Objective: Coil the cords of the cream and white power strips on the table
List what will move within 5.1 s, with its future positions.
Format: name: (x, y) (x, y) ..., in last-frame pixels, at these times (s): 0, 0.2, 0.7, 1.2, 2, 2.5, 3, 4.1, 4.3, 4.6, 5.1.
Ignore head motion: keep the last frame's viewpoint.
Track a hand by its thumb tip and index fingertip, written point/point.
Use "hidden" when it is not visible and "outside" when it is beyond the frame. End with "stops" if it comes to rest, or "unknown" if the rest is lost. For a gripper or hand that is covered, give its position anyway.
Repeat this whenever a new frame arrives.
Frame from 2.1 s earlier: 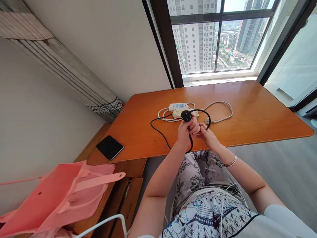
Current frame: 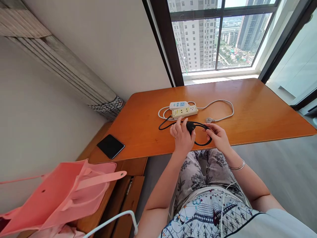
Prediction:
cream power strip with black cord: (185, 112) (185, 113) (184, 113) (185, 115) (188, 118) (188, 118) (188, 117) (192, 115) (197, 111) (196, 112) (195, 114)
left hand: (192, 130)/(187, 121) (192, 130)/(191, 123) (194, 133)/(193, 124) (199, 133)/(196, 123) (199, 133)/(200, 130) (199, 131)/(199, 130) (193, 126)/(192, 126) (178, 132)/(178, 131) (183, 130)/(182, 129) (191, 131)/(191, 130) (195, 132)/(194, 130)
right hand: (205, 130)/(203, 125) (206, 129)/(204, 125) (207, 129)/(205, 125) (210, 123)/(206, 118) (214, 121)/(210, 117) (210, 122)/(205, 121) (213, 123)/(206, 129) (203, 128)/(201, 128) (208, 125)/(205, 121) (207, 126)/(207, 123) (204, 130)/(202, 130)

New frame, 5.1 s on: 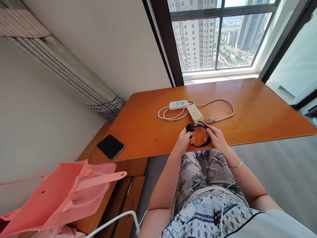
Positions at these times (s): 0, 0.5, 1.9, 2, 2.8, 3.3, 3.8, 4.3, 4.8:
cream power strip with black cord: (195, 114) (193, 115) (198, 149) (200, 152) (205, 158) (203, 152) (212, 144) stops
left hand: (196, 131)/(194, 130) (197, 134)/(200, 123) (180, 116)/(183, 131) (184, 118)/(185, 133) (194, 127)/(201, 131) (198, 131)/(202, 129) (194, 118)/(198, 124) (195, 118)/(195, 128) (198, 118)/(196, 129)
right hand: (204, 129)/(202, 130) (204, 133)/(200, 129) (197, 144)/(194, 144) (198, 139)/(196, 140) (196, 139)/(195, 140) (199, 139)/(198, 136) (206, 132)/(208, 130) (208, 130)/(210, 125) (207, 136)/(210, 124)

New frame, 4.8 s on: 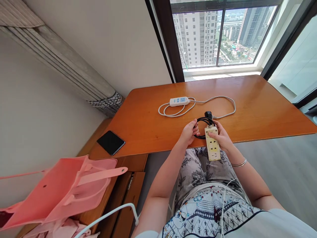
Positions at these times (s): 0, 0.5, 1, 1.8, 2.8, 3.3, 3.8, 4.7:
cream power strip with black cord: (212, 143) (213, 145) (212, 145) (215, 142) (255, 101) (253, 96) (252, 91) (251, 90)
left hand: (199, 115)/(196, 126) (198, 116)/(197, 126) (200, 116)/(197, 126) (196, 118)/(199, 125) (202, 128)/(201, 127) (203, 131)/(202, 130) stops
right hand: (208, 133)/(210, 121) (207, 134)/(211, 120) (206, 136)/(212, 123) (210, 127)/(212, 119) (250, 90)/(252, 89) unknown

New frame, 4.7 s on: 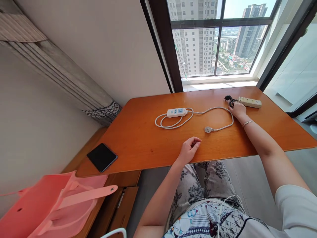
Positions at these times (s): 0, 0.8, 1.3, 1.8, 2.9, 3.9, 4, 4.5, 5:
white power strip with white cord: (177, 112) (177, 112) (177, 112) (177, 112) (177, 113) (179, 113) (180, 115) (166, 93) (125, 98)
left hand: (200, 143)/(201, 143) (200, 143)/(201, 142) (200, 143)/(201, 142) (200, 143)/(201, 143) (203, 150)/(205, 138) (176, 120)/(176, 109) (178, 122)/(177, 112) (169, 101)/(166, 96) (130, 103)/(122, 103)
right hand: (229, 107)/(233, 105) (235, 108)/(234, 104) (234, 108)/(236, 106) (235, 109)/(234, 104) (207, 140)/(207, 137) (200, 130)/(201, 129) (197, 130)/(198, 128) (195, 124)/(194, 121) (245, 112)/(243, 108)

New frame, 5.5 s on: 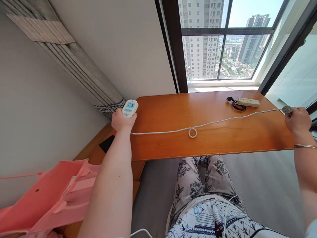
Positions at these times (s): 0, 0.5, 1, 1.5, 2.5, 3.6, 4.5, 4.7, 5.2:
white power strip with white cord: (129, 110) (133, 115) (152, 117) stops
left hand: (135, 115)/(124, 112) (137, 120)/(126, 115) (156, 120)/(148, 117) (205, 161)/(207, 148) (186, 128)/(205, 135) (197, 158)/(200, 158) (198, 148)/(201, 138) (204, 156)/(202, 139) (188, 148)/(195, 143)
right hand: (285, 113)/(287, 110) (285, 119)/(285, 119) (275, 113)/(276, 112) (291, 99)/(277, 104) (236, 114)/(231, 111) (226, 128)/(229, 131) (197, 157)/(205, 155) (199, 157)/(204, 153) (209, 141)/(205, 128)

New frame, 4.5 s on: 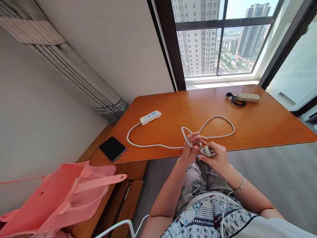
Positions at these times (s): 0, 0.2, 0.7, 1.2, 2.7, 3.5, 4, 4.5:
left hand: (196, 147)/(200, 137) (203, 155)/(201, 138) (185, 148)/(194, 141) (183, 134)/(188, 136) (197, 141)/(195, 137) (200, 143)/(200, 130) (200, 138)/(199, 139) (185, 119)/(187, 126)
right hand: (196, 156)/(205, 154) (198, 156)/(204, 151) (207, 139)/(204, 126) (204, 135)/(200, 135) (206, 138)/(201, 129) (205, 143)/(199, 140) (207, 137)/(202, 133) (208, 142)/(203, 131)

